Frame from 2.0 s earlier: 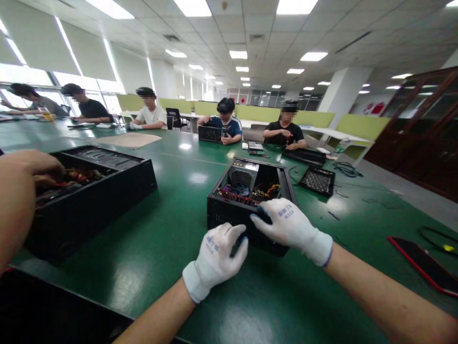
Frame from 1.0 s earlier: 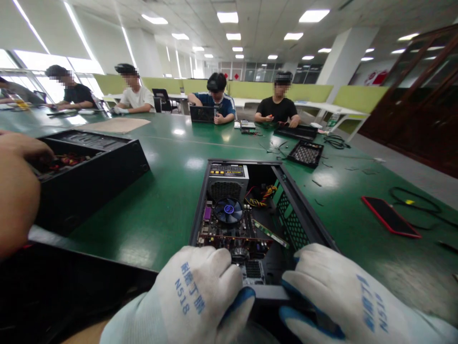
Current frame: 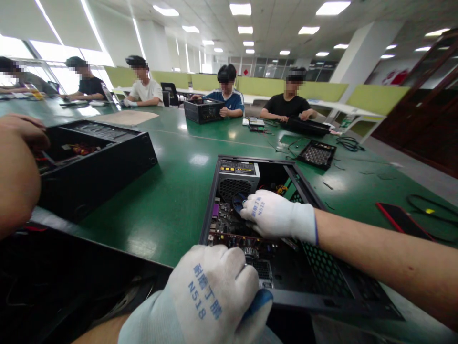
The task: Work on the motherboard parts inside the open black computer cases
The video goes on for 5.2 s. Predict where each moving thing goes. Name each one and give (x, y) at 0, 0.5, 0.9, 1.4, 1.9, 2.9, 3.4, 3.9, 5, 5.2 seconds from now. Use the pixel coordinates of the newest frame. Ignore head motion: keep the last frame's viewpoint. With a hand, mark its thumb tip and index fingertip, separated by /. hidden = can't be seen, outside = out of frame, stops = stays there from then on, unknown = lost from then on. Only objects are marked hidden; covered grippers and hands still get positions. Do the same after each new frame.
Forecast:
round CPU cooler fan with blue label: (243, 204) (274, 187) (268, 189) (273, 191) (273, 191) (271, 194) (271, 194) stops
left hand: (261, 291)/(245, 292) (259, 289)/(246, 292) (262, 291)/(244, 292) (255, 279)/(255, 273) (244, 212)/(244, 203) (235, 217)/(237, 210) (234, 219)/(236, 211) (235, 218)/(236, 210) (235, 225)/(240, 215) (240, 228)/(244, 212)
right hand: (251, 225)/(249, 222) (275, 202)/(276, 201) (263, 195)/(265, 191) (272, 196)/(278, 193) (276, 196)/(277, 192) (278, 200)/(279, 198) (279, 200)/(280, 198) (279, 200)/(280, 199) (279, 199)/(280, 197) (279, 198)/(279, 194)

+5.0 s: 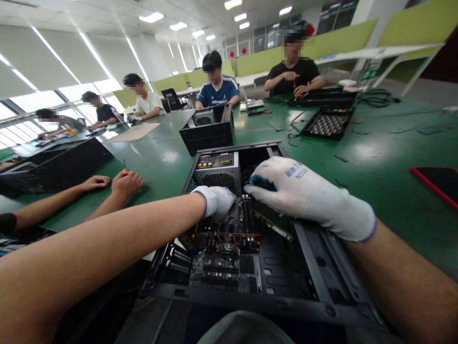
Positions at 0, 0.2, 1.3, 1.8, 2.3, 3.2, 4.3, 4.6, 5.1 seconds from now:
open black computer case: (247, 239) (247, 239) (140, 203) (91, 190) stops
open black computer case: (208, 129) (208, 129) (208, 129) (208, 129) (206, 132) (215, 161) (226, 227) (230, 231) (230, 229)
round CPU cooler fan with yellow label: hidden hidden hidden hidden hidden (199, 154) (199, 154) (220, 204) (239, 192)
left hand: (223, 221)/(231, 209) (228, 223)/(234, 205) (136, 257)/(145, 237) (170, 248)/(188, 237) (220, 201)/(219, 201) (199, 194)/(198, 194) (202, 280)/(197, 277) (204, 277)/(194, 278) (200, 277)/(194, 280)

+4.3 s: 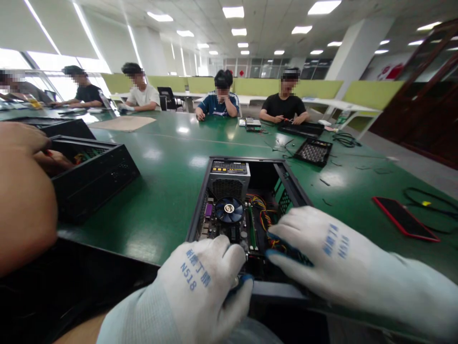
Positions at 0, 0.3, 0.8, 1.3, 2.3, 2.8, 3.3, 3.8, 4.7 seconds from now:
open black computer case: (250, 229) (260, 234) (257, 232) (264, 229) (259, 237) stops
round CPU cooler fan with yellow label: (229, 210) (229, 209) (250, 199) (264, 197) (273, 193) stops
left hand: (245, 276)/(239, 273) (244, 274)/(235, 275) (242, 274)/(235, 277) (243, 262)/(242, 255) (234, 219)/(236, 211) (230, 219)/(232, 213) (229, 218)/(231, 213) (232, 220)/(233, 213) (232, 220)/(237, 211)
right hand: (264, 249)/(267, 238) (239, 226)/(237, 221) (260, 220)/(260, 219) (263, 205)/(265, 204) (263, 197)/(266, 193) stops

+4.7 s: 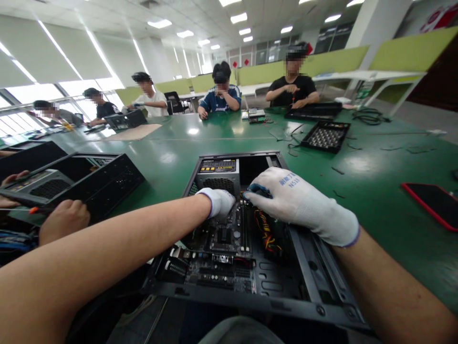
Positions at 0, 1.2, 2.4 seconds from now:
open black computer case: (247, 239) (237, 234) (128, 192)
right hand: (245, 195)/(253, 192) (273, 192)/(281, 168) (158, 168)/(170, 161)

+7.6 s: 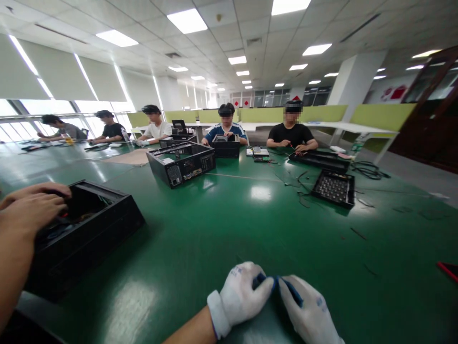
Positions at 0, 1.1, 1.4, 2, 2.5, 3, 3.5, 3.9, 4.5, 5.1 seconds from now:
open black computer case: (226, 148) (226, 148) (226, 148) (226, 148) (243, 176) (244, 178) (251, 218) (269, 308) (271, 318) (277, 314)
round CPU cooler fan with red label: hidden hidden hidden hidden hidden hidden (244, 208) (244, 208) (239, 276) (258, 265)
left hand: (272, 281)/(263, 287) (263, 287)/(257, 288) (263, 288)/(257, 289) (254, 270)/(254, 271) (243, 189)/(241, 181) (245, 184)/(242, 178) (246, 234)/(241, 226) outside/(252, 337) (154, 232)/(161, 236) (151, 242)/(156, 238)
right hand: (280, 284)/(277, 284) (286, 291)/(280, 290) (284, 292)/(279, 290) (287, 286)/(284, 290) (283, 284)/(282, 290) (281, 281)/(279, 287) (302, 275)/(297, 273) (361, 291)/(343, 277) (255, 325)/(259, 298) (269, 307)/(269, 301)

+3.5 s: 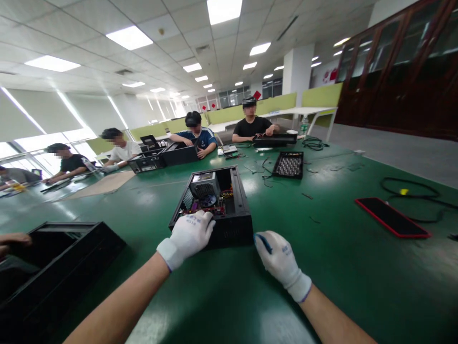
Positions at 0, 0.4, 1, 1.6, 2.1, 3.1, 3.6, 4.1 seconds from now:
open black computer case: (213, 207) (182, 291) (231, 288) (242, 281) (232, 285) (235, 292) stops
round CPU cooler fan with red label: (208, 202) (208, 202) (215, 258) (229, 244) (240, 220) (242, 227) (239, 232) (239, 231)
left hand: (213, 221)/(210, 217) (221, 301)/(217, 292) (129, 245)/(139, 248) (131, 256)/(137, 253) (137, 263)/(139, 264) (220, 268)/(219, 255) (217, 267)/(220, 252) (220, 267)/(222, 256)
right hand: (257, 238)/(256, 239) (283, 232)/(277, 228) (223, 285)/(226, 266) (232, 268)/(234, 265) (237, 242)/(240, 236) (228, 237)/(234, 230) (229, 243)/(235, 235) (229, 244)/(236, 238)

